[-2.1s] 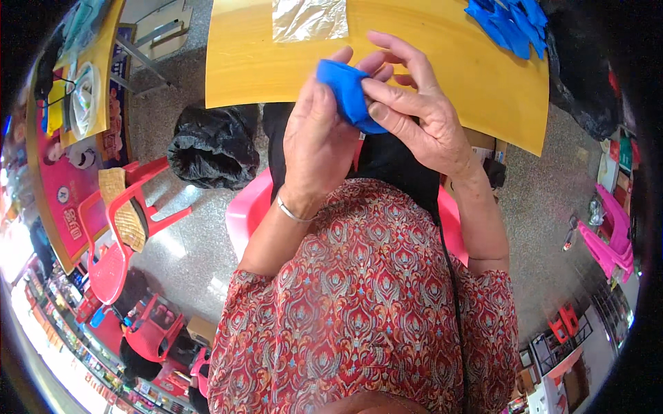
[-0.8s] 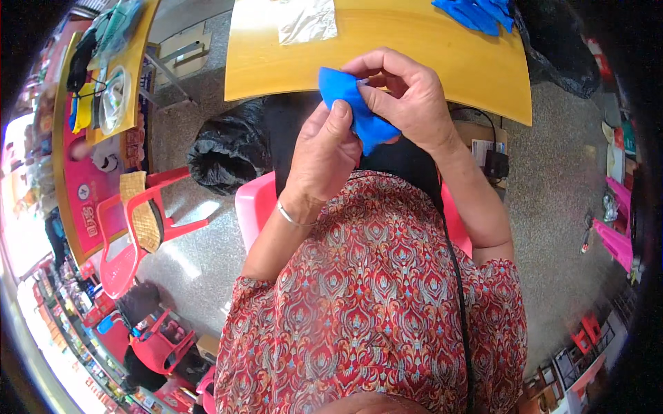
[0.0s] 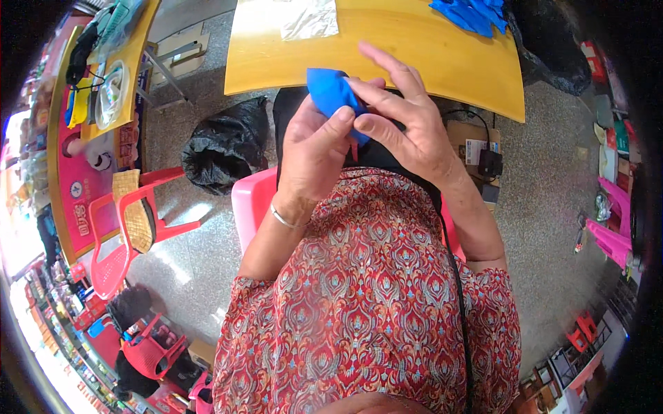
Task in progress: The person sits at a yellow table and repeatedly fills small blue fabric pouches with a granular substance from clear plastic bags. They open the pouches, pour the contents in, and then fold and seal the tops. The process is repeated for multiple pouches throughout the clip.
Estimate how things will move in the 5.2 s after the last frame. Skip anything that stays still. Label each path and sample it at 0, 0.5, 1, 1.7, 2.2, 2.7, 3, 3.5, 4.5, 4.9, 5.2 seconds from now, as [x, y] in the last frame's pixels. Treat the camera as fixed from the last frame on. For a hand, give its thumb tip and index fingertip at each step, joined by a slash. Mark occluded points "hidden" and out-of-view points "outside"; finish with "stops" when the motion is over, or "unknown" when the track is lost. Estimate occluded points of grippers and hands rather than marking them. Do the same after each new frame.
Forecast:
blue fish-shaped fabric pouch: [338, 99] [337, 108] [346, 109] [338, 101] [330, 98] [331, 105] [329, 102] [331, 102] [360, 107] [341, 106] [344, 113]
left hand: [341, 103]/[350, 78] [299, 97]/[321, 72] [300, 97]/[320, 86] [328, 106]/[336, 86] [321, 101]/[324, 81] [319, 94]/[324, 81] [312, 88]/[323, 80] [325, 95]/[330, 84] [348, 108]/[360, 107] [315, 99]/[344, 107] [318, 99]/[346, 119]
right hand: [358, 128]/[355, 91] [363, 125]/[365, 112] [365, 120]/[368, 98] [358, 126]/[357, 101] [344, 136]/[344, 104] [354, 133]/[350, 111] [360, 133]/[359, 107] [343, 139]/[354, 109] [371, 76]/[367, 71] [366, 98]/[354, 73] [360, 121]/[345, 82]

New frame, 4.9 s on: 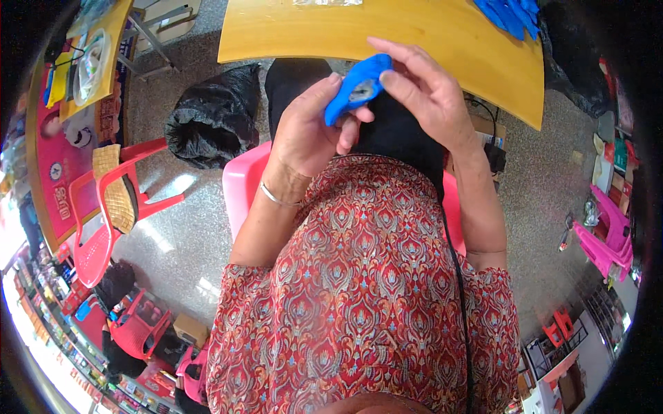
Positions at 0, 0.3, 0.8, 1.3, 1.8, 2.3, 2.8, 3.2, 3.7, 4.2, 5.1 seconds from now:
blue fish-shaped fabric pouch: [357, 88] [360, 96] [359, 87] [338, 86] [343, 92] [351, 87] [358, 75] [387, 98] [437, 45] [442, 45] [380, 69]
left hand: [328, 77]/[359, 88] [332, 77]/[359, 102] [347, 98]/[344, 74] [337, 88]/[336, 62] [334, 85]/[342, 67] [341, 82]/[348, 58] [368, 85]/[363, 52] [395, 112]/[377, 70] [339, 91]/[345, 84] [346, 79]/[348, 66] [381, 77]/[384, 56]
right hand: [387, 83]/[376, 54] [378, 108]/[367, 63] [375, 93]/[377, 64] [360, 115]/[368, 81] [366, 131]/[378, 109] [369, 121]/[386, 88] [380, 104]/[382, 85] [390, 82]/[384, 62] [435, 31]/[436, 28] [441, 35]/[442, 31] [405, 84]/[398, 59]

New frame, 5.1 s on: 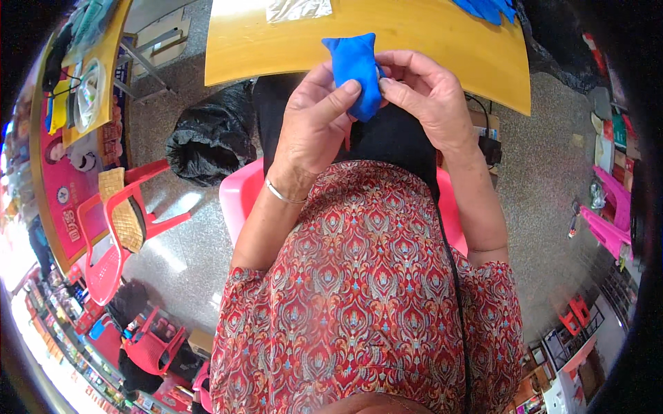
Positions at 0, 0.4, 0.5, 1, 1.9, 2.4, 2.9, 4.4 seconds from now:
blue fish-shaped fabric pouch: [355, 73] [355, 75] [355, 77] [369, 94] [365, 95] [358, 95] [360, 96] [343, 90]
left hand: [355, 81]/[358, 61] [365, 86]/[360, 62] [368, 88]/[362, 65] [379, 106]/[378, 87] [347, 93]/[370, 95] [344, 100]/[359, 93] [343, 96]/[364, 91] [343, 93]/[350, 82]
right hand: [381, 85]/[372, 61] [381, 79]/[379, 65] [378, 80]/[377, 68] [367, 83]/[361, 71] [387, 62]/[370, 69] [375, 100]/[369, 86] [380, 99]/[370, 84] [359, 108]/[362, 78]

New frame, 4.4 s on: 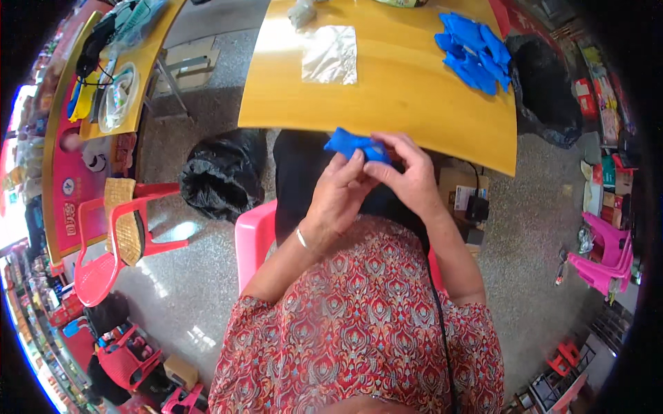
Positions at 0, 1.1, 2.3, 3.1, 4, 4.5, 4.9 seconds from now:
blue fish-shaped fabric pouch: [358, 148] [408, 128] [393, 145] [393, 132] [398, 137] [474, 75] [467, 64]
left hand: [358, 151]/[365, 141] [367, 142]/[363, 115] [376, 138]/[375, 129] [383, 131]/[382, 115] [386, 133]/[388, 125] [356, 122]/[358, 122] [348, 130]/[352, 128]
right hand: [371, 166]/[376, 139] [419, 129]/[418, 111] [405, 150]/[401, 133] [415, 136]/[409, 124] [406, 145]/[403, 129] [481, 83]/[479, 80] [460, 70]/[487, 43]

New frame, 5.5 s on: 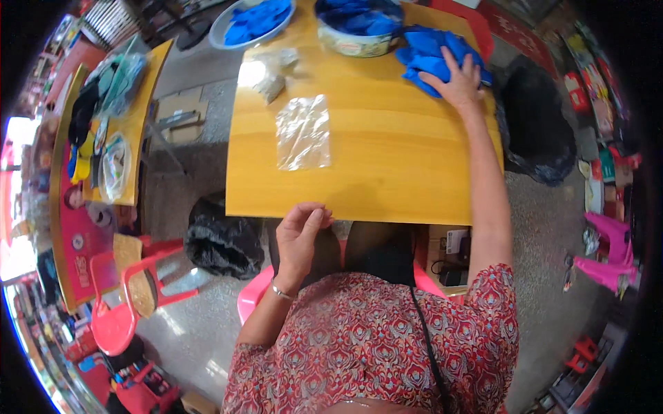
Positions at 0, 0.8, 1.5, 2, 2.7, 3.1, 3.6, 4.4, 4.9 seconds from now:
clear plastic bag of granules: [269, 84] [272, 84] [319, 175] [353, 186] [356, 186] [354, 180] [338, 177] [384, 180] [377, 184]
left hand: [318, 212]/[321, 207] [297, 213]/[299, 206] [319, 178]/[317, 161] [331, 187]/[336, 172] [327, 190]/[331, 168] [319, 188]/[330, 171] [331, 187]/[370, 174] [330, 178]/[362, 174] [343, 190]/[371, 168]
right hand: [422, 78]/[446, 49] [275, 76]/[271, 71] [333, 175]/[331, 158] [377, 164]/[375, 166] [387, 179]/[386, 148] [387, 175]/[381, 158] [380, 169]/[366, 154] [421, 166]/[409, 150] [418, 160]/[405, 144]

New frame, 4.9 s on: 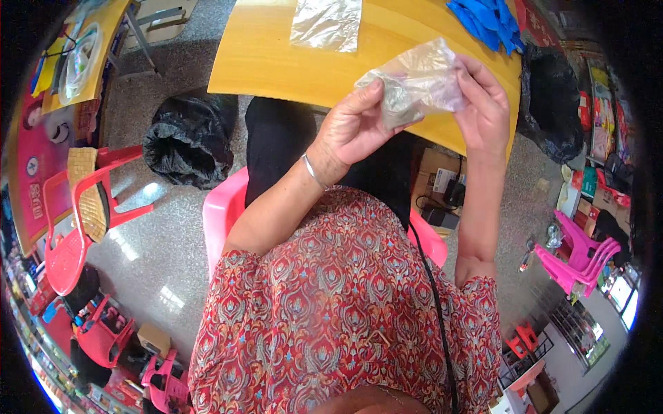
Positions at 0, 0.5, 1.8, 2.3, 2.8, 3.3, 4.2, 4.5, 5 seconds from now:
blue fish-shaped fabric pouch: hidden hidden hidden outside [405, 30] [380, 122] [370, 98] [370, 110] [377, 114]
left hand: [374, 78]/[402, 70] [383, 86]/[398, 79] [373, 96]/[381, 76] [358, 87]/[366, 78] [377, 53]/[376, 34] [348, 73]/[354, 81] [352, 97]/[360, 95] [359, 102]/[362, 99] [366, 107]/[365, 105]
right hand: [465, 77]/[454, 58] [463, 94]/[458, 78] outside outside [425, 23]/[421, 23] [398, 150]/[428, 87] [392, 130]/[402, 111] [387, 124]/[393, 103] [387, 111]/[388, 107]

